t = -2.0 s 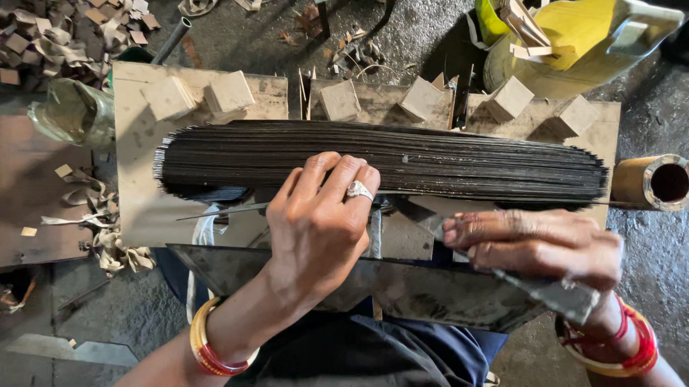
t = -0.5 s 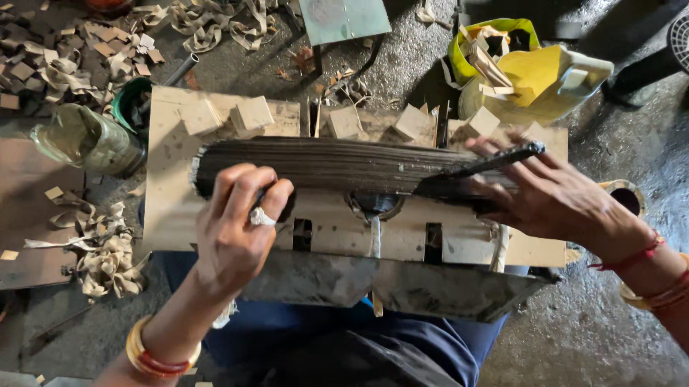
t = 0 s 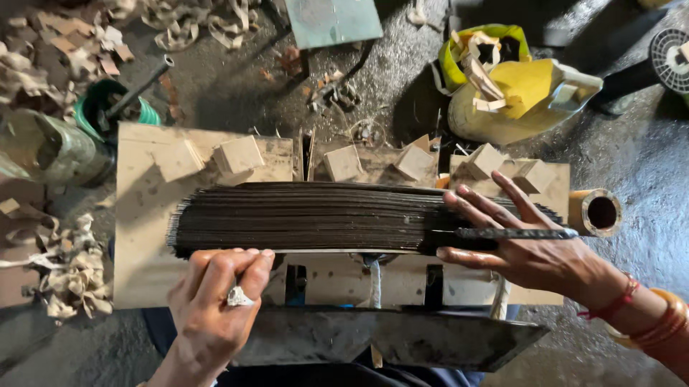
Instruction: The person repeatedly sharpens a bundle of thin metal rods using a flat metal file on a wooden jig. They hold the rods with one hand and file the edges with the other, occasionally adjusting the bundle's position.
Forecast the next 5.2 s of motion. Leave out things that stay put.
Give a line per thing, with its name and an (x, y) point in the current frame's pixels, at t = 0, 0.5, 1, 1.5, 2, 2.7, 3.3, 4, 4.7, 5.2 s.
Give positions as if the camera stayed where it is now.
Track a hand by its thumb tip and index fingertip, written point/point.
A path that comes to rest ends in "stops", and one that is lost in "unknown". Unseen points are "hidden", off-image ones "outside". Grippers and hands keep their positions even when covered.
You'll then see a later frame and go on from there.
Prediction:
thin metal strip: (318, 253) (303, 263) (291, 307) (301, 229) hidden hidden hidden hidden hidden hidden
thin metal strip: hidden hidden hidden hidden hidden hidden (347, 308) (309, 261) (378, 230) (396, 207)
left hand: (262, 258)/(270, 254) (251, 273)/(261, 268) (254, 304)/(258, 303) (229, 233)/(235, 232) (367, 374)/(361, 301) (371, 351)/(360, 292) (356, 334)/(372, 325) (144, 261)/(143, 271) (187, 297)/(155, 293) (265, 298)/(219, 259)
right hand: (484, 247)/(434, 250) (481, 247)/(427, 254) (465, 242)/(421, 258) (444, 223)/(412, 210) (419, 349)/(427, 287) (401, 351)/(423, 292) (425, 326)/(440, 310) (430, 292)/(419, 268) (453, 273)/(453, 260) (473, 268)/(476, 264)

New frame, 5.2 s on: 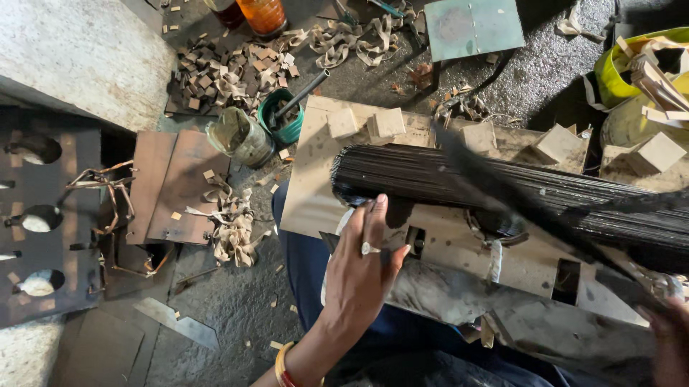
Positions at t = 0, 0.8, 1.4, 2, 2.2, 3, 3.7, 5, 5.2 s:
thin metal strip: (538, 215) (507, 244) (465, 260) (454, 250) (457, 207) (440, 225) (434, 204) (505, 214) (512, 210)
left hand: (406, 247)/(381, 199) (390, 252)/(388, 191) (362, 226)/(370, 206) (349, 225)/(351, 216) (343, 185)/(346, 184) (336, 184)/(338, 183) (330, 176)/(334, 173) (389, 254)/(384, 210) (386, 261)/(389, 213)
right hand: (646, 302)/(652, 299) (631, 317)/(629, 312) (586, 298)/(578, 280) (577, 306)/(558, 270) (571, 275)/(560, 247) (538, 288)/(526, 255) (535, 256)/(530, 233) (615, 293)/(617, 293) (622, 293)/(622, 289)

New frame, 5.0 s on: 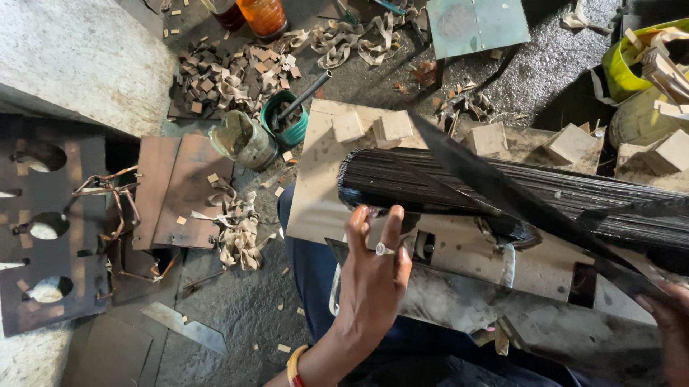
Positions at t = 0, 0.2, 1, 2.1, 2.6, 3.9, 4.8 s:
thin metal strip: (527, 210) (535, 205) (505, 238) (511, 199) (506, 193) (569, 220) (541, 211)
left hand: (402, 251)/(397, 205) (399, 258)/(402, 208) (382, 236)/(378, 211) (406, 162)/(405, 165) (387, 160)/(389, 162) (547, 219)/(559, 207) (469, 210)/(528, 148)
right hand: (650, 295)/(652, 295) (657, 295)/(658, 291) (628, 305)/(630, 283) (612, 268)/(609, 243) (602, 251)/(595, 223) (615, 234)/(636, 239) (631, 237)/(670, 176)

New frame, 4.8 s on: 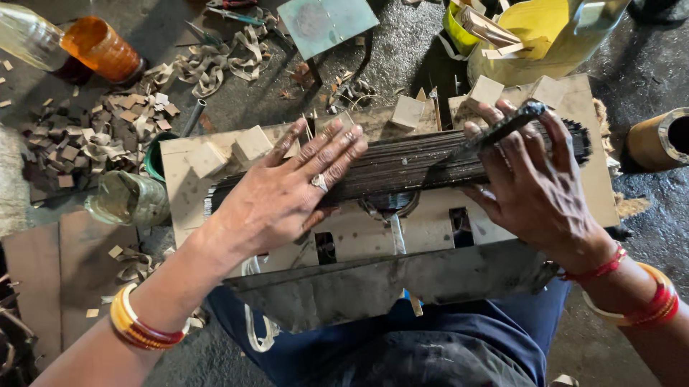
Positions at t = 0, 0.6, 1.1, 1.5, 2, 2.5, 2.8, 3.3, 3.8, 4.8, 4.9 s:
flat metal file with wrapped handle: (490, 134) (468, 135) (511, 229) (502, 219) (484, 233) (482, 238) (478, 241) (470, 234) (508, 196) (472, 233) (478, 234)
thin metal strip: (393, 193) (388, 203) (382, 197) (384, 197) (383, 197) (381, 199) stops
left hand: (332, 213)/(357, 141) (365, 205)/(362, 188) (353, 193)/(359, 188) (353, 192)/(359, 191) (355, 196)/(355, 197) (356, 190)/(362, 179) (356, 191)/(362, 181) (353, 203)/(357, 192) (353, 206)/(353, 195) stops
right hand: (469, 191)/(478, 132) (462, 160)/(458, 141) (550, 253)/(512, 235) (497, 216)/(489, 213) (483, 257)/(474, 240) (482, 272)/(471, 250) (480, 284)/(469, 261) (502, 285)/(467, 261) (495, 211)/(485, 210) (472, 272)/(463, 252) (478, 247)/(469, 242)

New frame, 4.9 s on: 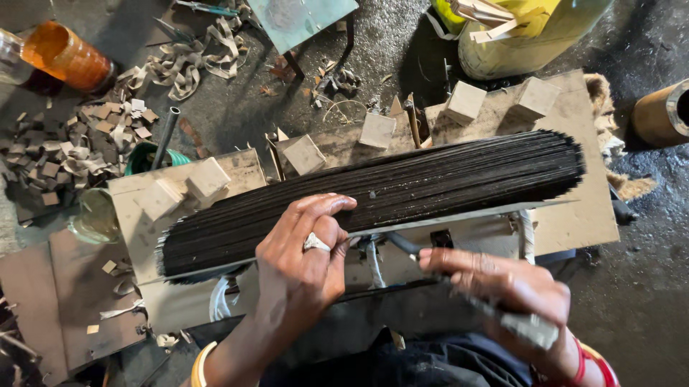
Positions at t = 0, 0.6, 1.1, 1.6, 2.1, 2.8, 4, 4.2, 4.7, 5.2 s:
flat metal file with wrapped handle: (472, 290) (558, 193) (526, 202) stops
thin metal strip: (366, 232) (376, 265) (392, 235) (381, 226) (380, 227) hidden hidden hidden hidden hidden
thin metal strip: hidden hidden hidden hidden hidden hidden (436, 310) (451, 290) (452, 249) (454, 239)
left hand: (339, 237)/(337, 230) (329, 274)/(343, 260) (256, 252)/(260, 254) (264, 236)/(267, 249) (276, 246)/(270, 256) (398, 340)/(377, 278) (353, 319)/(362, 311) (360, 313)/(363, 307) (350, 290)/(361, 276) (362, 276)/(369, 259)
right hand: (472, 287)/(463, 279) (524, 194)/(520, 178) (522, 225)/(514, 218) (518, 215)/(490, 208) (511, 216)/(487, 208) (435, 324)/(444, 264) (537, 330)/(519, 297) (624, 262)/(616, 253) (612, 194)/(603, 191) (618, 182)/(608, 181)

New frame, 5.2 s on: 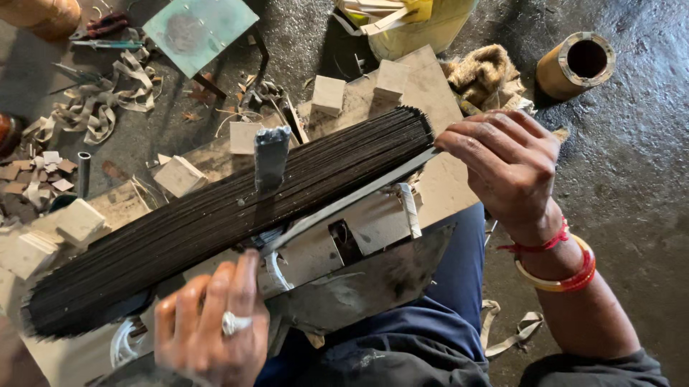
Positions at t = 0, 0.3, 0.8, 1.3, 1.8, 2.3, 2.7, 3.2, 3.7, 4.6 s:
flat metal file with wrapped handle: (270, 163) (270, 163) (270, 163) (270, 163) (270, 163) (270, 163) (270, 163) (270, 163) (278, 148) (291, 207)
thin metal strip: (323, 213) (316, 208) (308, 211) (290, 216) (292, 208) (288, 203) (283, 206) (257, 219) (241, 221) (232, 203)
left hand: (248, 266)/(248, 245) (242, 258)/(241, 236) (226, 249)/(233, 235) (248, 231)/(239, 243) (234, 229)/(232, 223) (233, 216)/(231, 214) (231, 217)/(232, 219) (171, 243)/(166, 233) (222, 220)/(214, 200) (212, 198)/(204, 184)
right hand: (456, 138)/(443, 137) (458, 133)/(439, 133) (488, 147)/(459, 137) (495, 162)/(475, 155) (500, 157)/(478, 150) (490, 148)/(467, 146) (489, 143)/(465, 146) (436, 173)/(431, 133) (322, 160)/(315, 122) (339, 202)/(337, 192)

